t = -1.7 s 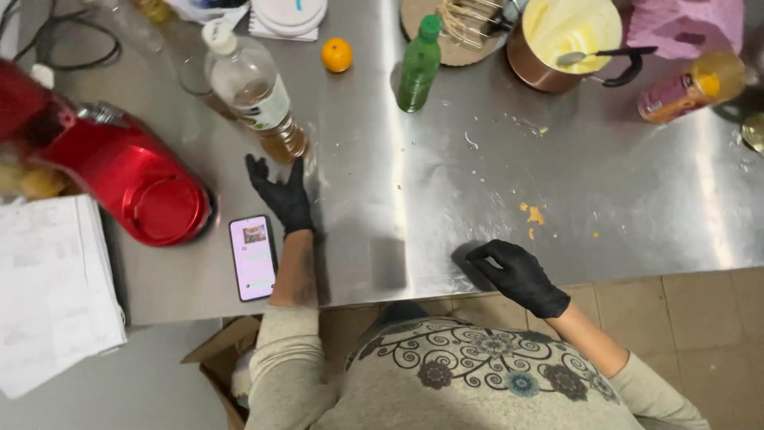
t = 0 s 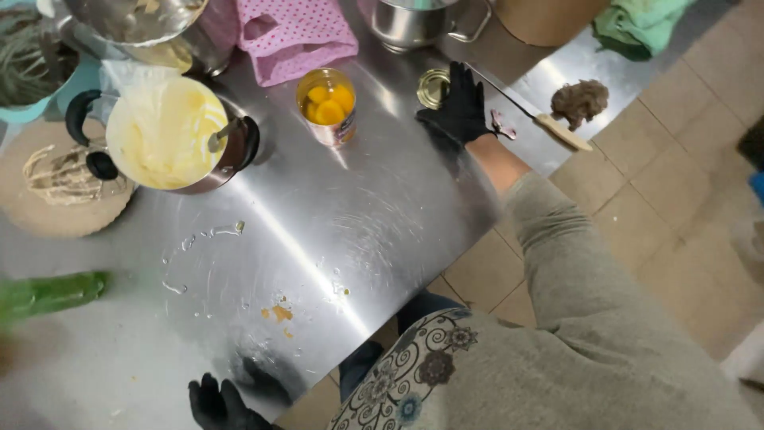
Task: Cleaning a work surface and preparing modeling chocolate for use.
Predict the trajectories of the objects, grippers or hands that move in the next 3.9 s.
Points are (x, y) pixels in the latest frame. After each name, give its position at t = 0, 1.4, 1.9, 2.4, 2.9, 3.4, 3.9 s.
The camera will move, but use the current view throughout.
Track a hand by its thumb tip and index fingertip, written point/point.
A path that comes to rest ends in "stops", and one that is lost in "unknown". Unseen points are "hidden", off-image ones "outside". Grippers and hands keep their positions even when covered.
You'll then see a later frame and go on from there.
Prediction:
round gold can lid: (433, 87) outside outside stops
small red can opener: (501, 125) (501, 125) (501, 125) (501, 125) (446, 93) (459, 23) (427, 65)
brown cleaning rag: (579, 102) (579, 102) (579, 102) (579, 102) (579, 102) (579, 102) (460, 64)
right hand: (420, 116)/(455, 62) (339, 347)/(290, 335) (336, 364)/(312, 338) (404, 190)/(403, 167) (447, 106)/(456, 104) (470, 44)/(481, 36) (458, 67)/(459, 56)

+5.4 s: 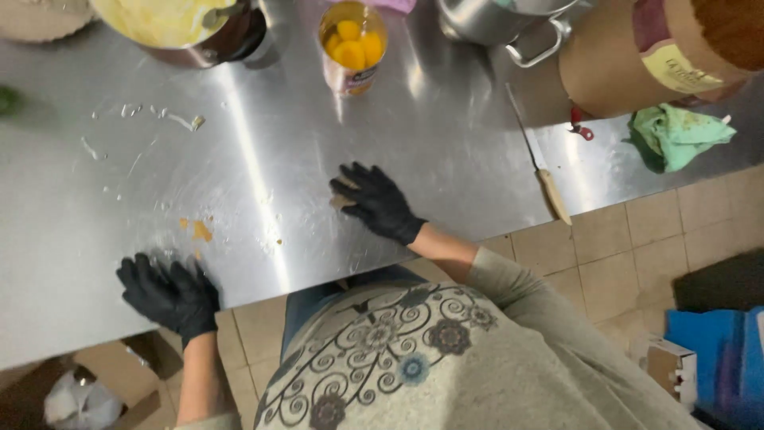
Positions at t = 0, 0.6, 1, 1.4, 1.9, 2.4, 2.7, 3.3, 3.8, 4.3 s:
brown cleaning rag: (344, 195) (323, 150) (275, 100) (183, 181) (185, 70) (91, 132) outside (207, 237) (48, 225) (95, 259)
left hand: (173, 266)/(142, 259) (207, 278)/(180, 262) (106, 304)/(79, 287) (114, 289)/(81, 274) (130, 288)/(91, 273) (134, 285)/(92, 269) (133, 285)/(91, 270) (127, 282)/(91, 264) (131, 282)/(87, 263) (145, 277)/(99, 258)
right hand: (351, 207)/(342, 177) (337, 159)/(343, 127) (284, 108)/(300, 76) (223, 173)/(191, 164) (210, 79)/(208, 43) (138, 142)/(114, 104) (40, 144)/(9, 98) (254, 234)/(206, 223) (106, 226)/(66, 209) (130, 249)/(94, 243)

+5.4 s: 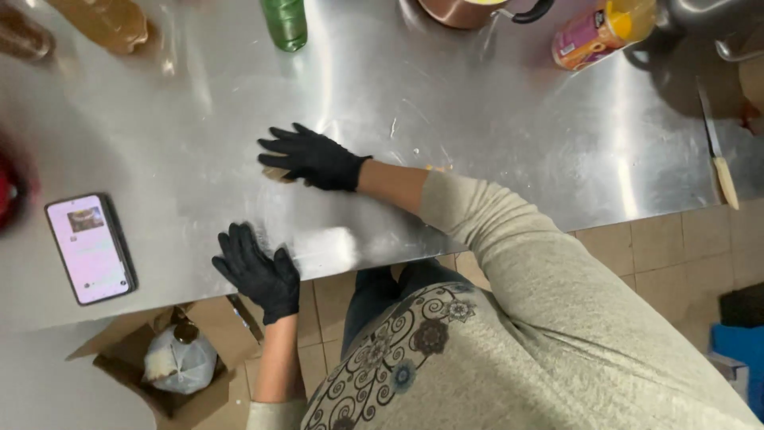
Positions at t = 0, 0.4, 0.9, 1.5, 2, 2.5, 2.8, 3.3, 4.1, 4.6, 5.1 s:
brown cleaning rag: (279, 172) (436, 107) (409, 150) (384, 194) (451, 149) (370, 180) (326, 186) (284, 191) (300, 227) (291, 232) (290, 230)
orange food scraps: (437, 170) (437, 170) (437, 170) hidden hidden hidden hidden hidden (286, 235) (247, 242) (259, 231)
left hand: (279, 245)/(243, 226) (279, 241)/(247, 222) (270, 243)/(238, 228) (270, 243)/(243, 227) (308, 230)/(304, 215) (230, 276)/(221, 265) (248, 272)/(242, 258) (250, 277)/(251, 264) (297, 237)/(290, 215) (269, 234)/(262, 223) (274, 226)/(266, 220)
right hand: (302, 183)/(256, 161) (437, 124)/(425, 97) (419, 150)/(404, 128) (395, 190)/(374, 173) (450, 147)/(441, 127) (382, 193)/(369, 165) (341, 199)/(323, 173) (294, 194)/(277, 174) (304, 201)/(286, 205) (288, 203)/(272, 212) (294, 197)/(274, 204)

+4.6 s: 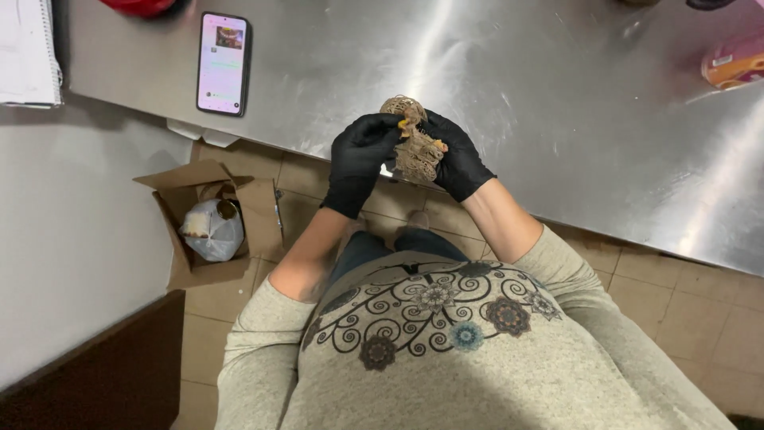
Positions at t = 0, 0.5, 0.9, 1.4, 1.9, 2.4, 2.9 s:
brown cleaning rag: (414, 143) (411, 141) (415, 140) (427, 163) (422, 154) (458, 141) (470, 159)
orange food scraps: (405, 124) (415, 121) (422, 126) (421, 145) (313, 162) hidden hidden
left hand: (398, 134)/(398, 119) (401, 130)/(397, 120) (404, 133)/(399, 118) (421, 146)/(428, 131) (303, 157)/(299, 145) (157, 225)/(146, 222) (238, 170)/(251, 165)
right hand: (424, 113)/(403, 115) (432, 112)/(407, 109) (442, 99)/(402, 104) (445, 117)/(411, 127) (459, 104)/(415, 122) (492, 95)/(447, 109) (498, 132)/(467, 135)

